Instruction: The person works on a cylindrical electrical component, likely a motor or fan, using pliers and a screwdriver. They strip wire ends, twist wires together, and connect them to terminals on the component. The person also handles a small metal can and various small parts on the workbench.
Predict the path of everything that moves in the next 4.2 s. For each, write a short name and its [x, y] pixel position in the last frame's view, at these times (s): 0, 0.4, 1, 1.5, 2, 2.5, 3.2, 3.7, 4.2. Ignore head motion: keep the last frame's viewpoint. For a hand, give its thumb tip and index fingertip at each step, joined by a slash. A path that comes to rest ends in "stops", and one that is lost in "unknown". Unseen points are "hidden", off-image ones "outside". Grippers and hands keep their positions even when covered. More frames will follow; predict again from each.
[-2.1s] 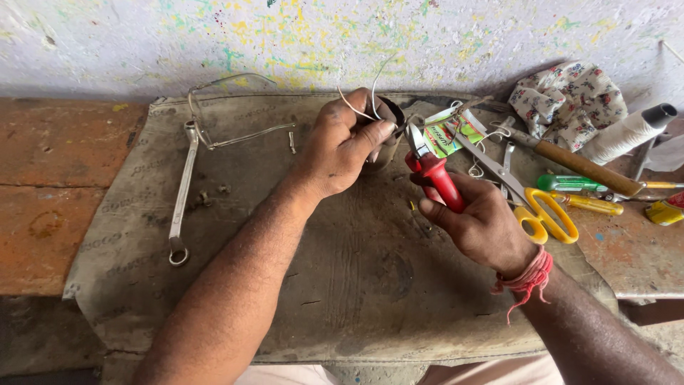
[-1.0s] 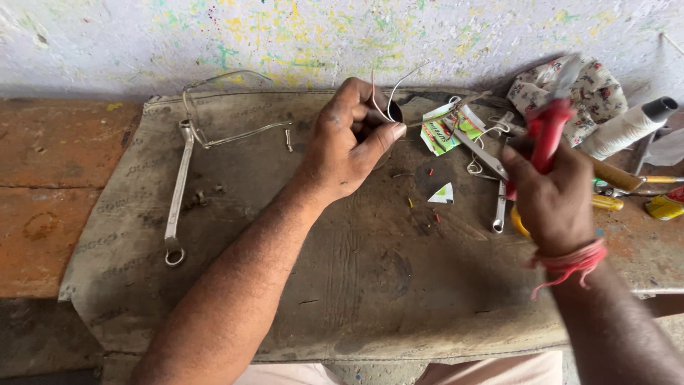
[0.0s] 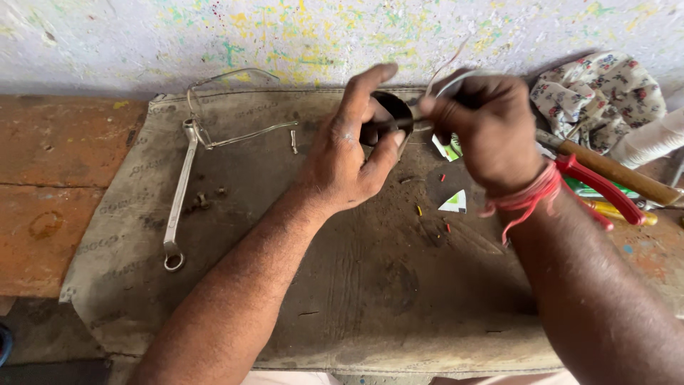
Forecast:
cylindrical metal can: [385, 126] [380, 140] [383, 139] [383, 136] [384, 140] [380, 141] [384, 142] [382, 132] [400, 143]
grey two-core cable: [419, 113] [422, 82] [422, 69] [424, 66] [452, 94] [416, 98] [414, 90] [420, 97] [430, 106]
left hand: [395, 136]/[388, 72] [372, 117]/[362, 113] [376, 98]/[365, 111] [377, 95]/[365, 109] [398, 117]/[395, 102] [387, 132]/[380, 119] [374, 106]/[365, 122] [371, 99]/[357, 113] [398, 116]/[381, 123]
right hand: [425, 104]/[428, 106] [495, 44]/[491, 49] [516, 39]/[501, 57] [507, 49]/[478, 60] [426, 106]/[417, 76] [448, 88]/[433, 88] [461, 72]/[430, 92] [576, 285]/[567, 281] outside

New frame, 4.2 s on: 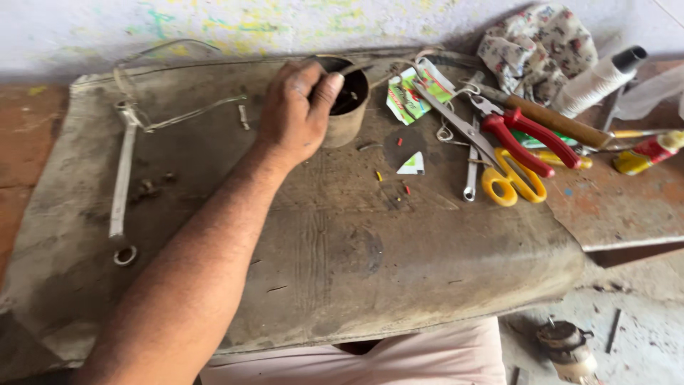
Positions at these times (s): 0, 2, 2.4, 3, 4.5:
cylindrical metal can: [344, 105] [328, 101] [326, 94] [270, 64] [267, 69]
grey two-core cable: [369, 63] [362, 82] [363, 121] [307, 125] [253, 19]
electric motor with coloured leads: [565, 350] hidden [643, 280] [360, 167] [371, 176]
left hand: [338, 75]/[323, 85] [341, 109]/[321, 99] [333, 121]/[323, 107] [275, 83]/[280, 62] [236, 38]/[247, 45]

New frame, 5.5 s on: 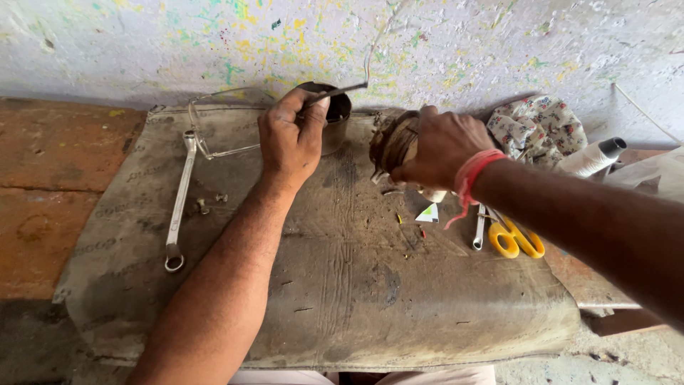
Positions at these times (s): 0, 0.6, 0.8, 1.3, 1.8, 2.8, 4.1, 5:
cylindrical metal can: [328, 119] [318, 103] [324, 102] [324, 102] [324, 102] [327, 115] [369, 110] [343, 98]
grey two-core cable: [342, 90] [345, 127] [368, 141] [358, 133] [348, 131] [332, 138] [426, 102] [402, 111]
electric motor with coloured leads: [405, 153] [400, 159] [412, 160] [437, 192] [416, 172] [431, 160] stops
left hand: [323, 97]/[324, 99] [351, 113]/[342, 110] [368, 132]/[360, 124] [362, 121]/[353, 120] [351, 114]/[345, 119] [335, 111]/[306, 94] [396, 130]/[407, 87] [355, 126]/[331, 62]
right hand: [393, 179]/[430, 143] [381, 143]/[413, 153] [419, 116]/[421, 134] [415, 176]/[432, 141] [387, 130]/[407, 130] [450, 95]/[434, 115] [465, 105]/[447, 97] [490, 129]/[437, 146]

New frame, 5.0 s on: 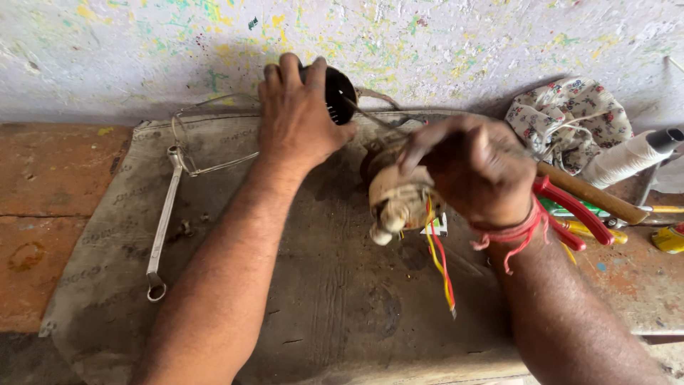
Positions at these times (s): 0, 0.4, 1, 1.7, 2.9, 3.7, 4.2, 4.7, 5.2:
cylindrical metal can: [333, 102] [342, 104] [306, 114] stops
grey two-core cable: [379, 122] [378, 151] [448, 111] [403, 89] [403, 107] [403, 121] [399, 126] [407, 119] [410, 118]
left hand: [351, 130]/[319, 62] [370, 122]/[315, 89] [420, 127]/[424, 113] [399, 101]/[401, 103] [400, 121]/[393, 121] [395, 114]/[391, 113] [394, 108]/[388, 114] [401, 110]/[395, 114] [389, 128]/[405, 116]
right hand: [485, 140]/[425, 159] [485, 169]/[438, 172] [502, 117]/[488, 115] [407, 152]/[414, 139] [411, 124]/[403, 93] [416, 129]/[425, 114] [407, 130]/[409, 103] [417, 125]/[420, 119] [424, 110]/[432, 111]

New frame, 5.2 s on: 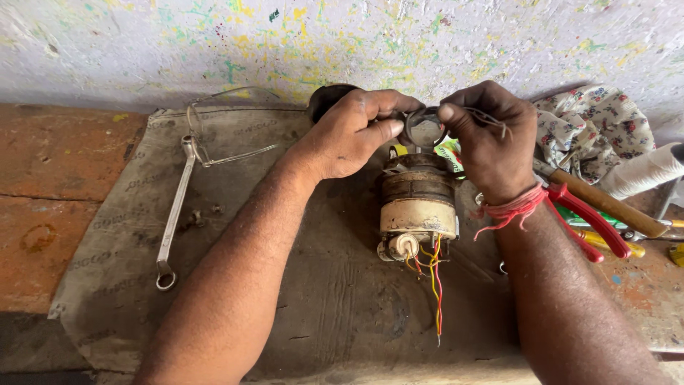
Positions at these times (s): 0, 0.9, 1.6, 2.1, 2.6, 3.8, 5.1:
grey two-core cable: [424, 115] [430, 109] [421, 122] [414, 119] [415, 109] [425, 129] [339, 180]
left hand: [402, 126]/[419, 114] [391, 115]/[396, 108] [407, 126]/[404, 117] [390, 113]/[390, 109] [379, 107]/[377, 107] [410, 127]/[396, 129] [431, 240]/[430, 224]
right hand: [439, 108]/[447, 110] [470, 94]/[472, 103] [408, 141]/[414, 100] [437, 124]/[443, 114] [455, 113]/[455, 115] [451, 146]/[460, 137] [457, 229]/[476, 203]

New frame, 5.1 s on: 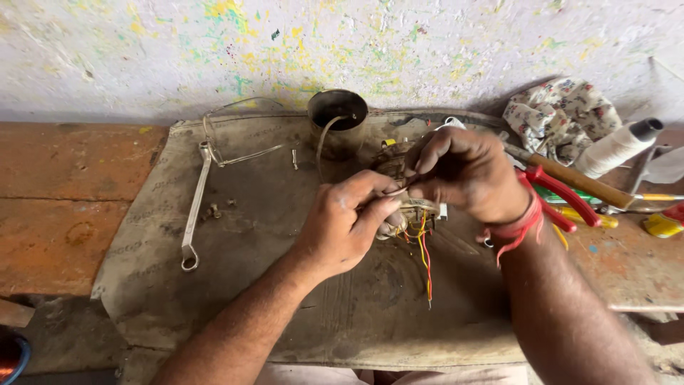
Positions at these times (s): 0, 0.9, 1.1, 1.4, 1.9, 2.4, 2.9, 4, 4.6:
red-handled cutting pliers: [543, 189] [507, 168] [511, 169] [557, 159] [459, 223] [449, 221] [453, 223] [478, 211] [446, 217]
grey two-core cable: [320, 160] [314, 177] [314, 180] [318, 178] [328, 172] [327, 170] [329, 173] [323, 167] [325, 167]
left hand: [395, 203]/[395, 192] [375, 239]/[375, 234] [377, 228]/[375, 228] [391, 211]/[389, 207] [417, 200]/[412, 201] [419, 202]/[412, 200] [440, 221]/[414, 204] [385, 193]/[395, 191] [402, 194]/[402, 171]
right hand: [417, 195]/[428, 171] [516, 196]/[528, 158] [519, 197]/[518, 161] [551, 206]/[537, 189] [451, 258]/[452, 224] [444, 256]/[448, 224] [445, 257]/[448, 237] [466, 252]/[468, 222] [437, 259]/[452, 218]

